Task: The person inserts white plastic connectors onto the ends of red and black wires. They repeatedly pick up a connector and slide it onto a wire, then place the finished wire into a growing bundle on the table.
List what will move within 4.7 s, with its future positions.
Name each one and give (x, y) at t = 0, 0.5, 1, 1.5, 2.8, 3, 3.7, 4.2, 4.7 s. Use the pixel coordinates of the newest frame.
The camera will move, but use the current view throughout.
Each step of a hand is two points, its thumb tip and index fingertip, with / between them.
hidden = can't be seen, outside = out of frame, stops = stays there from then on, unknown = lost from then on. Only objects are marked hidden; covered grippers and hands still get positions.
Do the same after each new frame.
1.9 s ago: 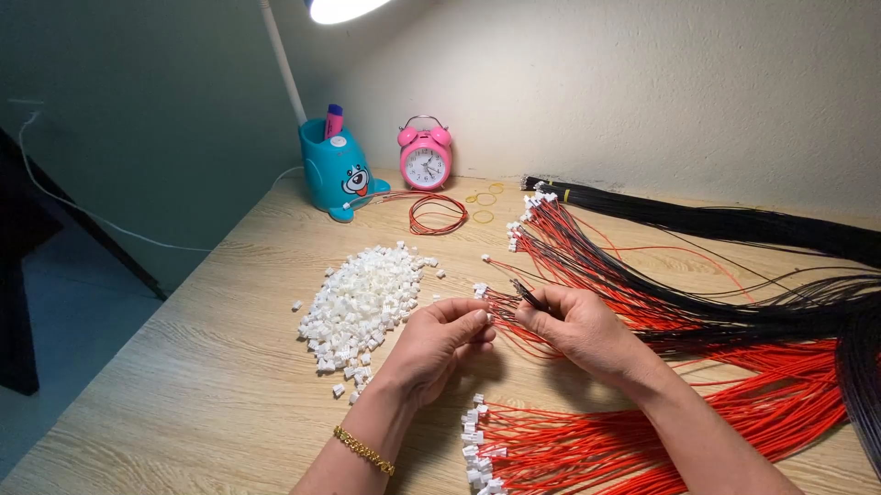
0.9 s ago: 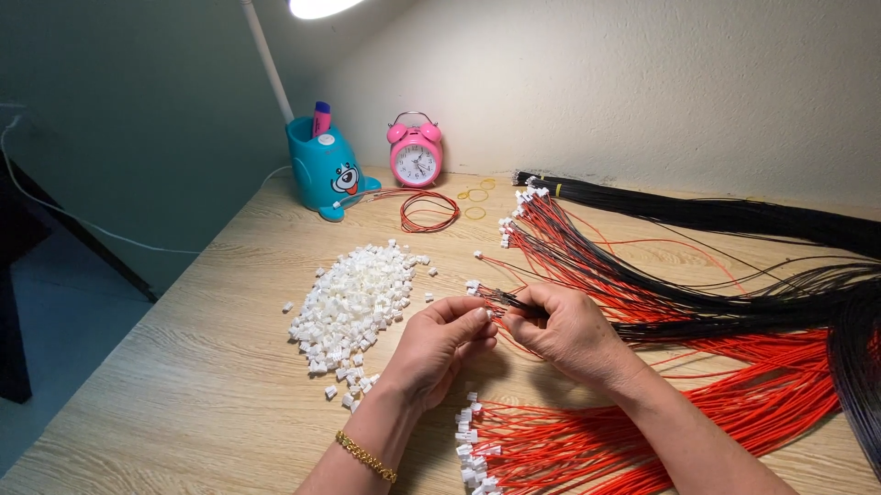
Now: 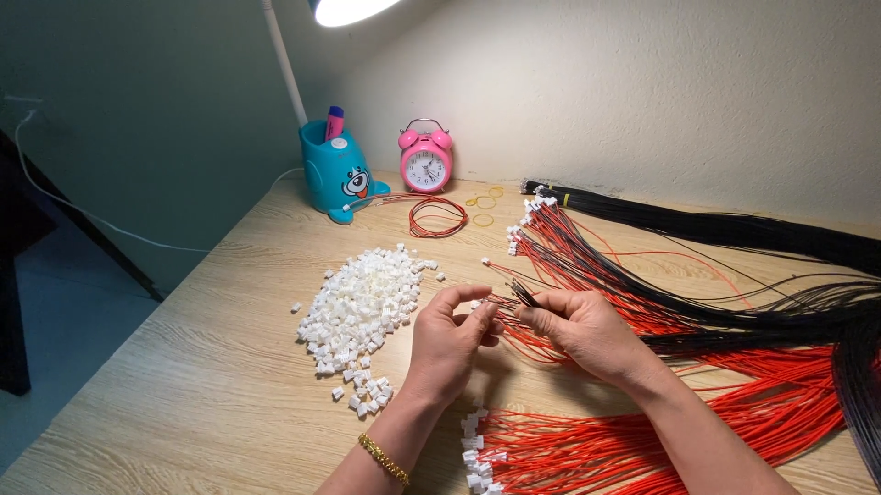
red wire with white connector: (478, 304) (502, 307) hidden hidden hidden hidden hidden hidden hidden
red wire with white connector: hidden hidden (479, 408) (484, 411) (499, 323) (500, 323) stops
left hand: (494, 306)/(492, 290) (505, 306)/(508, 309) (491, 388)/(487, 368) (477, 409)/(480, 406) (501, 329)/(492, 323) (501, 330)/(492, 323) (503, 328)/(502, 320) stops
right hand: (521, 314)/(522, 327) (508, 317)/(505, 321) (524, 324)/(518, 322) (517, 321)/(521, 334) (520, 317)/(521, 332) (520, 318)/(531, 333) stops

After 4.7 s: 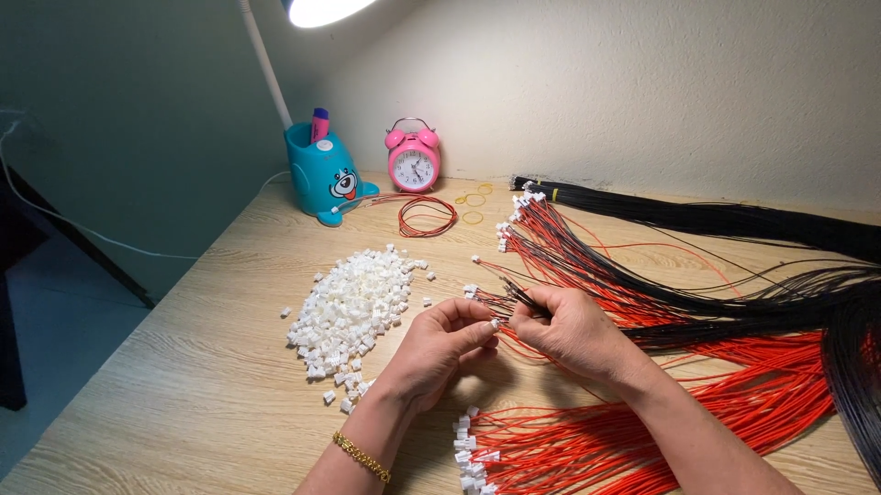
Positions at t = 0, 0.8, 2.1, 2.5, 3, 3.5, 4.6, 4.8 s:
red wire with white connector: (496, 323) (497, 330) (489, 308) (489, 306) (488, 310) (492, 312) (487, 309) (493, 316)
left hand: (495, 328)/(490, 317) (499, 333)/(493, 319) (492, 303)/(495, 303) (493, 302)/(498, 305) (488, 307)/(493, 302) (496, 313)/(500, 306) (485, 309)/(491, 304) (492, 319)/(499, 318)
right hand: (514, 321)/(522, 332) (508, 324)/(527, 338) (513, 325)/(509, 330) (500, 315)/(496, 309) (501, 312)/(500, 320) (507, 320)/(500, 332) (514, 314)/(511, 324) (521, 308)/(513, 324)

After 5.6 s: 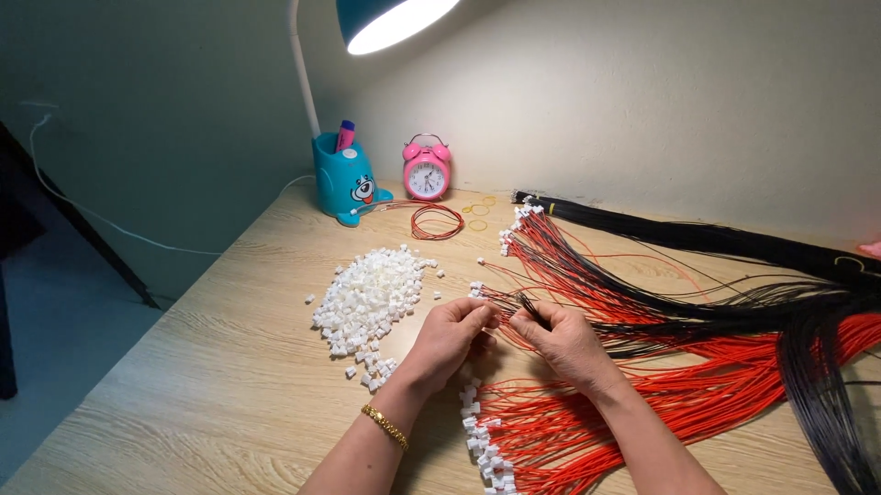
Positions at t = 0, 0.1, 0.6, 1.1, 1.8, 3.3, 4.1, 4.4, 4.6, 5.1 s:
red wire with white connector: hidden hidden hidden hidden (477, 384) (497, 318) stops
left hand: (491, 310)/(502, 309) (490, 309)/(501, 305) (499, 310)/(499, 317) (503, 314)/(502, 318) (478, 374)/(477, 355) (502, 319)/(491, 313) (497, 313)/(500, 301) stops

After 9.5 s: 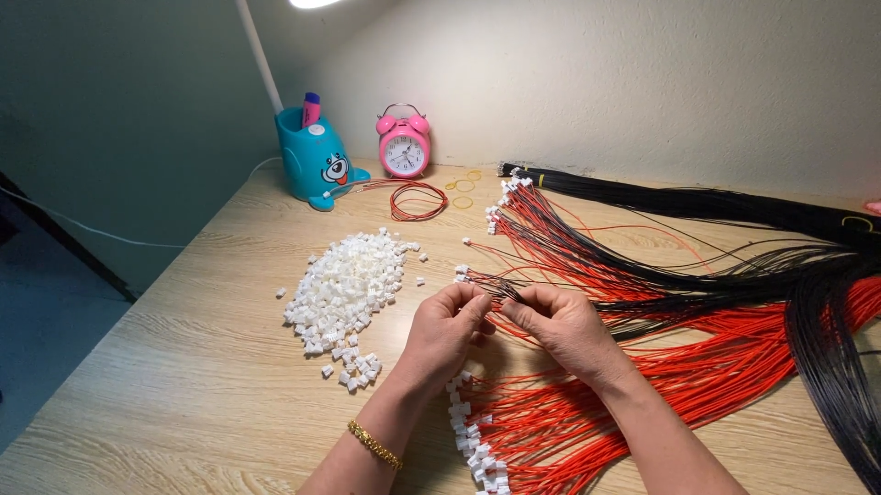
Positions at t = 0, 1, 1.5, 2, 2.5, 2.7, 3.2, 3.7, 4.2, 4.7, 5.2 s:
red wire with white connector: hidden hidden hidden (465, 387) (477, 374) (478, 329) (485, 316) (480, 302) (485, 309) (488, 312) (494, 315)
left hand: (486, 298)/(492, 299) (487, 307)/(492, 300) (491, 311)/(489, 302) (471, 388)/(474, 369) (472, 373)/(473, 365) (478, 338)/(482, 325) (483, 322)/(489, 311) (483, 303)/(482, 304) (483, 309)/(487, 293) (487, 312)/(484, 294) (492, 316)/(491, 295)
right hand: (498, 305)/(494, 302) (505, 310)/(502, 305) (506, 308)/(502, 307) (514, 302)/(509, 310) (513, 304)/(508, 311) (515, 304)/(510, 311) (511, 309)/(506, 317) stops

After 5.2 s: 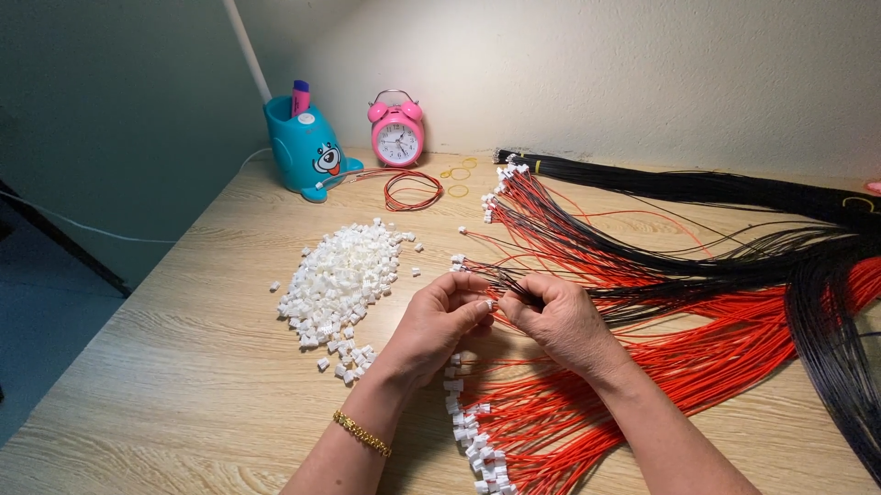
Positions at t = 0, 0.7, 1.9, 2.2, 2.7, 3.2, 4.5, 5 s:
red wire with white connector: (491, 304) (475, 288) (485, 289) hidden hidden hidden hidden hidden
red wire with white connector: hidden hidden (448, 359) (452, 352) (457, 354) (460, 350) (486, 301) (488, 299)
left hand: (489, 306)/(488, 284) (473, 294)/(483, 285) (486, 294)/(488, 286) (453, 350)/(453, 334) (461, 347)/(460, 340) (463, 354)/(457, 345) (482, 299)/(487, 291) (485, 298)/(490, 291)
right hand: (506, 305)/(506, 308) (509, 284)/(500, 289) (504, 288)/(501, 297) (504, 296)/(502, 297) (505, 298)/(501, 299) stops

